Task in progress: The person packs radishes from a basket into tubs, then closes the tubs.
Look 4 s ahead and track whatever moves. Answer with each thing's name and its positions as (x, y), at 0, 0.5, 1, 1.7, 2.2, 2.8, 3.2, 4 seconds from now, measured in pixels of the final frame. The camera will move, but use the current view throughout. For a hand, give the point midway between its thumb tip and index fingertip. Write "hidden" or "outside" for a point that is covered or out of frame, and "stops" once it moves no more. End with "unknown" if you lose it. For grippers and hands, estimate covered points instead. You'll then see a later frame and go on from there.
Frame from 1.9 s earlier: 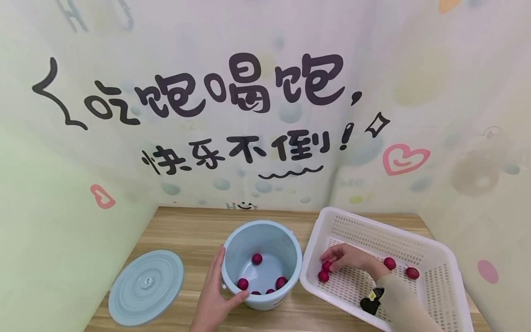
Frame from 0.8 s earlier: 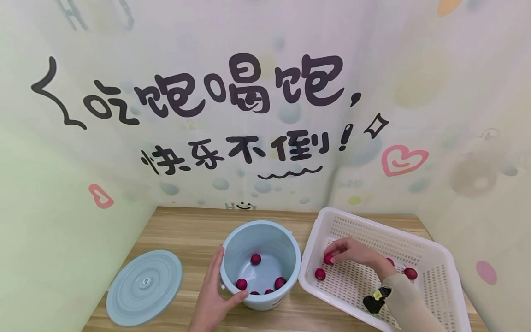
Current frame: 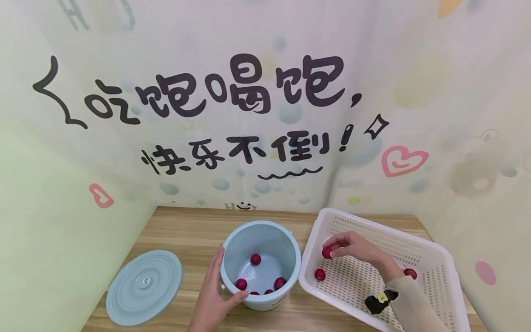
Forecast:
small red radish: (327, 253) (321, 250) (312, 248) (300, 248) (285, 256) (252, 280) stops
right hand: (326, 251) (320, 249) (311, 246) (298, 246) (292, 244) (305, 241) (312, 239) (319, 240)

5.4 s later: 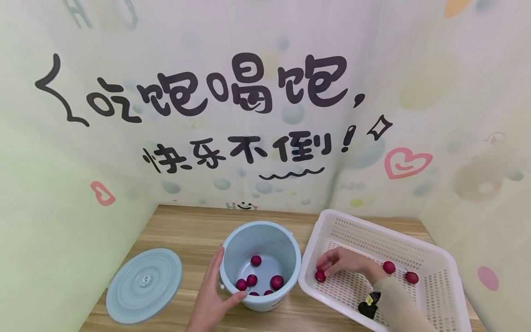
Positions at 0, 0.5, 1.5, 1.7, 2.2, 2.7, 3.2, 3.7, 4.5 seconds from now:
small red radish: (320, 276) (320, 275) (326, 264) (321, 256) (293, 249) (269, 262) stops
right hand: (320, 270) (320, 273) (324, 264) (321, 254) (293, 246) (320, 236) (367, 233) (380, 247) (379, 266)

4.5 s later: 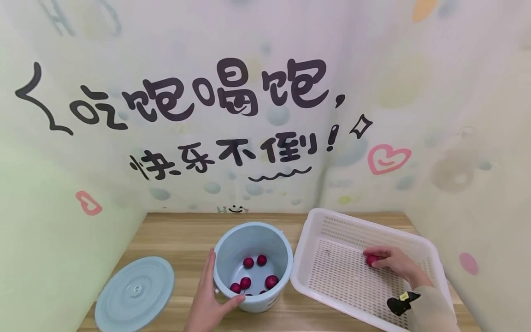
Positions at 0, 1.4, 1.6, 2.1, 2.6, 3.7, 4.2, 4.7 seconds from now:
small red radish: (372, 260) (339, 237) (330, 236) (313, 233) (291, 237) (255, 288) stops
right hand: (367, 259) (338, 237) (329, 235) (311, 233) (287, 235) (312, 234) (338, 232) (375, 226)

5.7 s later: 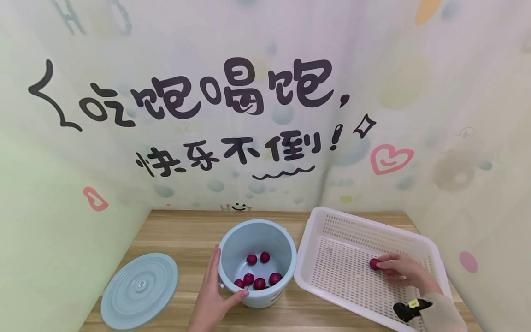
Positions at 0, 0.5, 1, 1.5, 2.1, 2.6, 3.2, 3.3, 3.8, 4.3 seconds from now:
small red radish: (375, 264) (360, 264) (347, 248) (315, 237) (242, 268) stops
round light blue lid: (140, 290) (140, 290) (140, 290) (140, 290) (140, 290) (140, 290) (141, 288) (140, 288) (149, 287) (147, 262)
left hand: (233, 265) (233, 265) (233, 265) (220, 268) (210, 271) (180, 274) (124, 284) (116, 286) (113, 294) (105, 273)
right hand: (375, 263) (358, 264) (345, 247) (313, 236) (275, 245) (201, 279) (171, 288) (172, 287) (173, 282) (180, 273)

